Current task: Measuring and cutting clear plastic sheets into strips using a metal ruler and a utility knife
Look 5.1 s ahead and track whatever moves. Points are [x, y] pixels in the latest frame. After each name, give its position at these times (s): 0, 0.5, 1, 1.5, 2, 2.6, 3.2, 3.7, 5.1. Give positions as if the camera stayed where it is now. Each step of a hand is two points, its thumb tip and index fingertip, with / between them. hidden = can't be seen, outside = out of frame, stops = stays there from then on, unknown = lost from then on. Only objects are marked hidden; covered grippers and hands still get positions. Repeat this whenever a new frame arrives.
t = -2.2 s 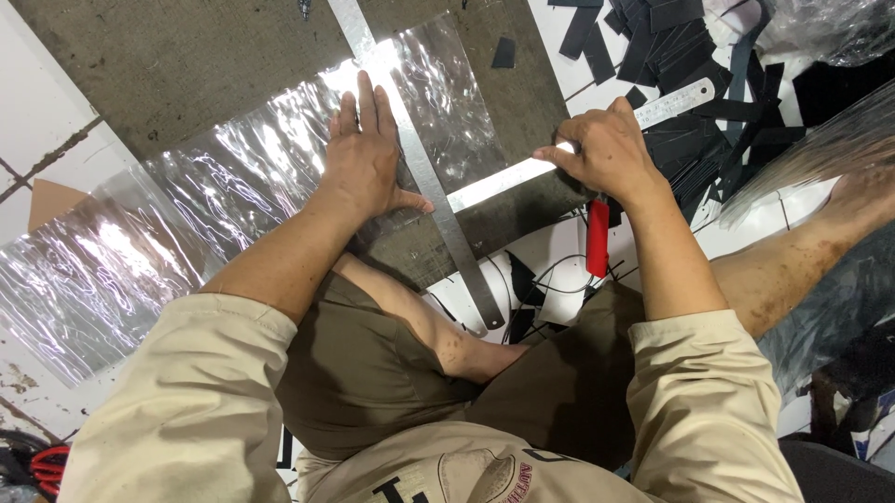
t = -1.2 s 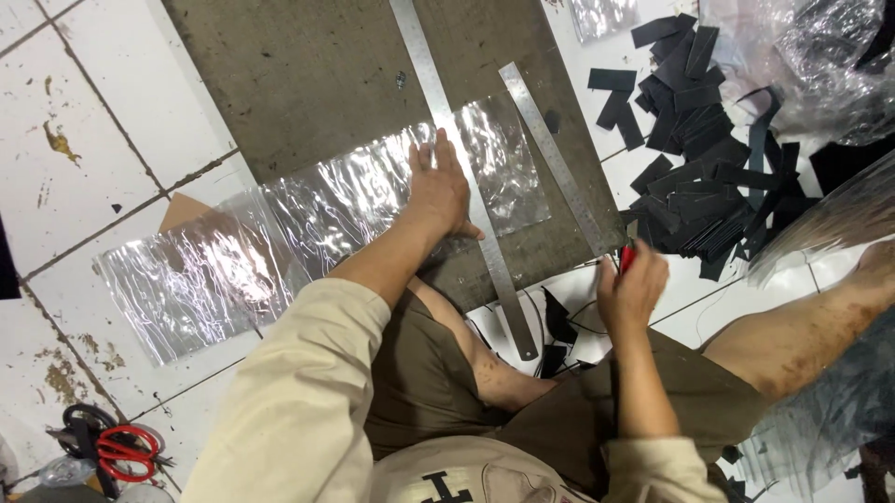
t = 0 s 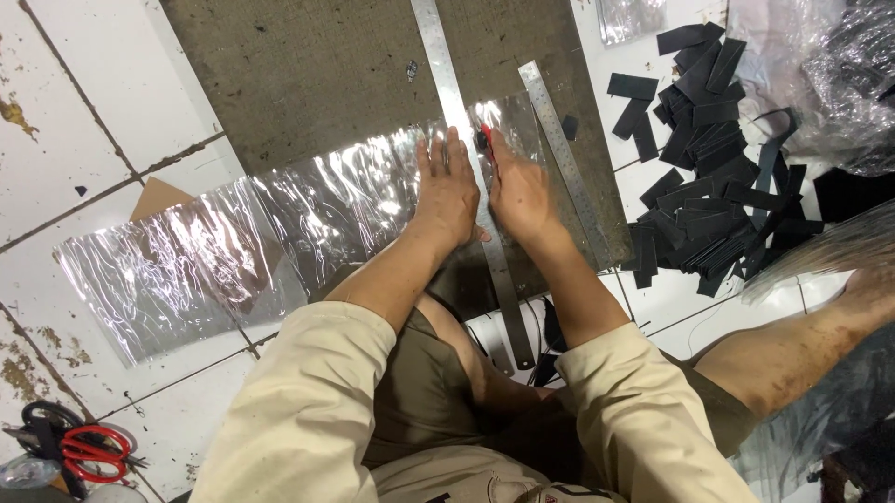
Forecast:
red utility knife: [488, 144] [503, 214] [520, 283] [504, 175] [489, 170] [526, 282] [482, 137] [483, 125] [479, 129]
right hand: [494, 171]/[488, 132] [505, 243]/[509, 198] [530, 320]/[527, 273] [507, 195]/[502, 161] [501, 189]/[500, 148] [554, 318]/[533, 272] [503, 164]/[495, 121] [501, 144]/[493, 102] [491, 163]/[483, 115]

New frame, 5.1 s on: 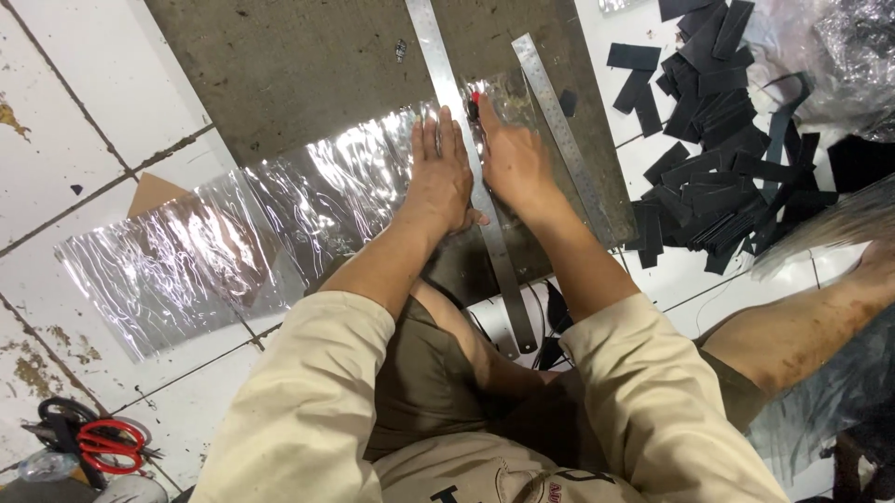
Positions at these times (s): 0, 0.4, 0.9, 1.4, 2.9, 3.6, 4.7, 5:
red utility knife: [477, 110] [497, 180] [527, 185] [474, 116] [539, 249] [605, 151] outside [657, 111]
small clear plastic strip: hidden hidden hidden hidden [510, 146] [527, 140] outside outside
left hand: [486, 221]/[455, 128] [481, 217]/[460, 122] [481, 217]/[453, 124] [485, 219]/[456, 125] [482, 215]/[451, 120] [483, 211]/[452, 116] [492, 209]/[460, 114] [493, 199]/[458, 103]
right hand: [491, 146]/[482, 95] [512, 205]/[501, 162] [531, 219]/[534, 174] [486, 149]/[472, 108] [532, 276]/[532, 239] [568, 166]/[584, 159] outside [639, 129]/[659, 117]

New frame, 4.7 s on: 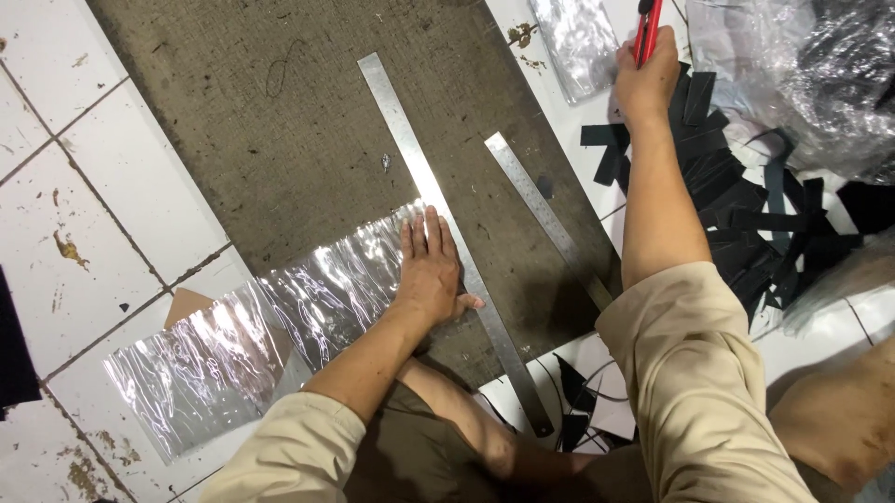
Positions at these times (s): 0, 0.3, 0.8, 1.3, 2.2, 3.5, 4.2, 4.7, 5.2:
long steel ruler: [457, 245] [457, 245] [457, 245] [452, 284] outside stops
red utility knife: [647, 28] [629, 209] [605, 341] [602, 370] stops
long clear plastic sheet: [280, 327] [280, 327] [281, 350] [288, 339] [309, 326] [379, 301] [366, 298] [379, 291] [364, 292]
left hand: [482, 303]/[443, 218] [482, 295]/[439, 210] [376, 275]/[332, 226] [302, 302]/[246, 271] [178, 400]/[147, 424] [224, 424]/[236, 428] [262, 423]/[232, 397] [318, 361]/[302, 323] [336, 309]/[301, 286]
right hand: [626, 50]/[638, 43] [613, 220]/[630, 209] [592, 341]/[613, 329] [511, 376]/[532, 340] [482, 275]/[498, 265] [403, 297]/[400, 256] stops

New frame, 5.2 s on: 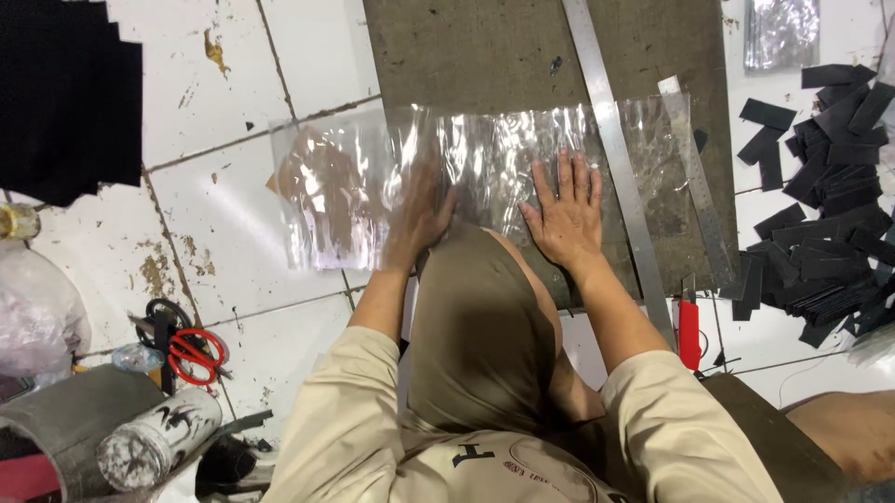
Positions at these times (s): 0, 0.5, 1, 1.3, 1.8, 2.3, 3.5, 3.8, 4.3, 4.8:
long steel ruler: [615, 154] [615, 154] [615, 154] [615, 154] [613, 141] [602, 166] [595, 168] [597, 170] [596, 173] [590, 176]
short steel ruler: [696, 180] [696, 180] [696, 180] [696, 180] [696, 180] [696, 180] [702, 186] [711, 189] [764, 255] [744, 251]
left hand: [456, 192]/[441, 154] [417, 184]/[387, 144] [376, 217]/[361, 205] [399, 278]/[386, 278] [593, 217]/[599, 161] [595, 221]/[601, 138] [590, 241]/[618, 158] [593, 242]/[619, 156] [593, 245]/[607, 143] [591, 247]/[597, 143]
right hand: [523, 204]/[536, 163] [520, 207]/[532, 165] [520, 206]/[533, 165] [522, 212]/[534, 173] [605, 261]/[636, 232] [588, 291]/[611, 267] [773, 221]/[765, 221] [726, 216]/[746, 196] [758, 249]/[797, 266] [737, 251]/[768, 248]

